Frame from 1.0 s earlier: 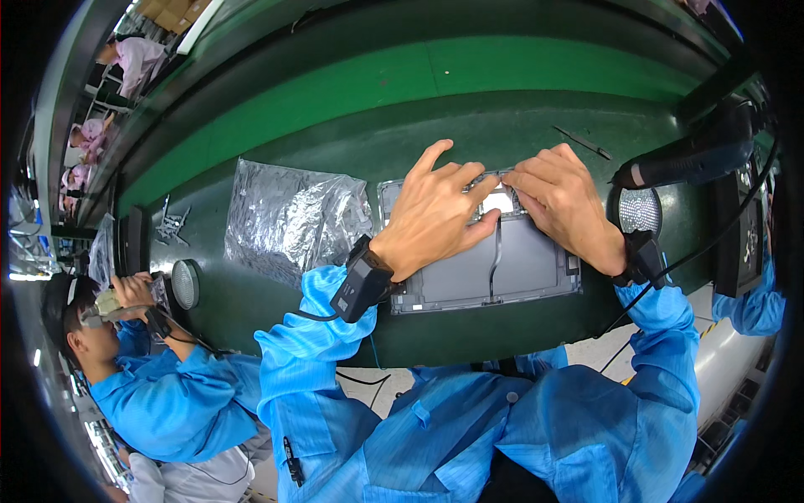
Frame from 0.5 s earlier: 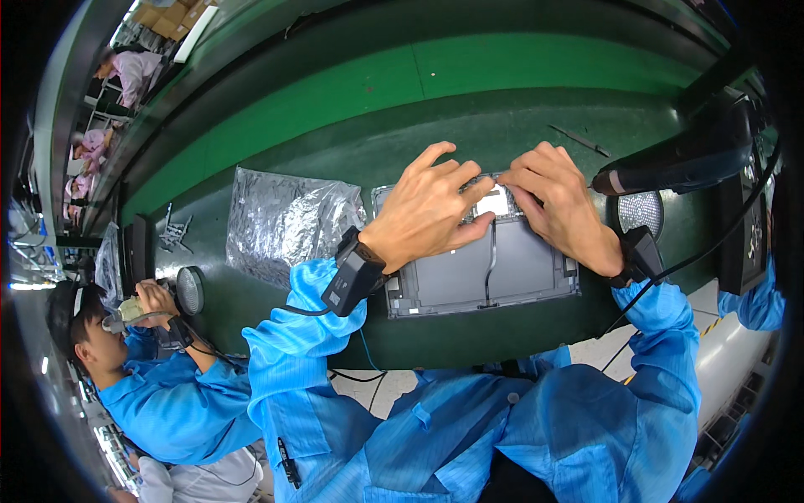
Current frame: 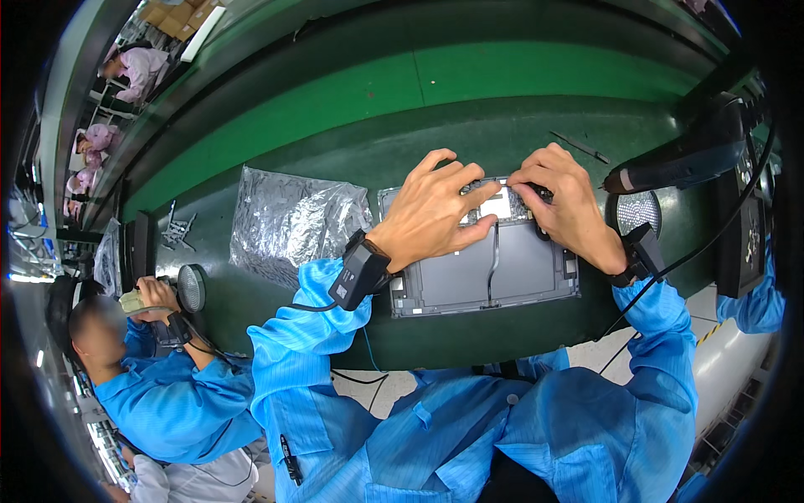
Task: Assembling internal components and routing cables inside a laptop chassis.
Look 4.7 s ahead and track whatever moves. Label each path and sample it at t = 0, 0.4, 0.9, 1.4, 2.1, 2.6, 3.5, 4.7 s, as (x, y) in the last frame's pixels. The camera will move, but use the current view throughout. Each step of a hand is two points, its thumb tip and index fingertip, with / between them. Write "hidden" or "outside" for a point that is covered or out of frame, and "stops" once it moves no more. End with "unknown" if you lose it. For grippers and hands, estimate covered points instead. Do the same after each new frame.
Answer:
gray laptop chassis: (480, 248) (480, 248) (480, 248) (480, 248) (480, 248) (480, 248) (480, 248) (411, 85)
left hand: (486, 220)/(496, 189) (488, 220)/(501, 188) (491, 219)/(506, 188) (490, 219)/(506, 190) (479, 219)/(491, 189) (481, 219)/(489, 187) (484, 221)/(492, 186) (339, 78)/(347, 84)
right hand: (522, 188)/(518, 181) (524, 188)/(519, 180) (537, 188)/(526, 176) (546, 202)/(524, 184) (543, 206)/(523, 185) (540, 208)/(521, 187) (534, 204)/(509, 184) (544, 244)/(537, 237)

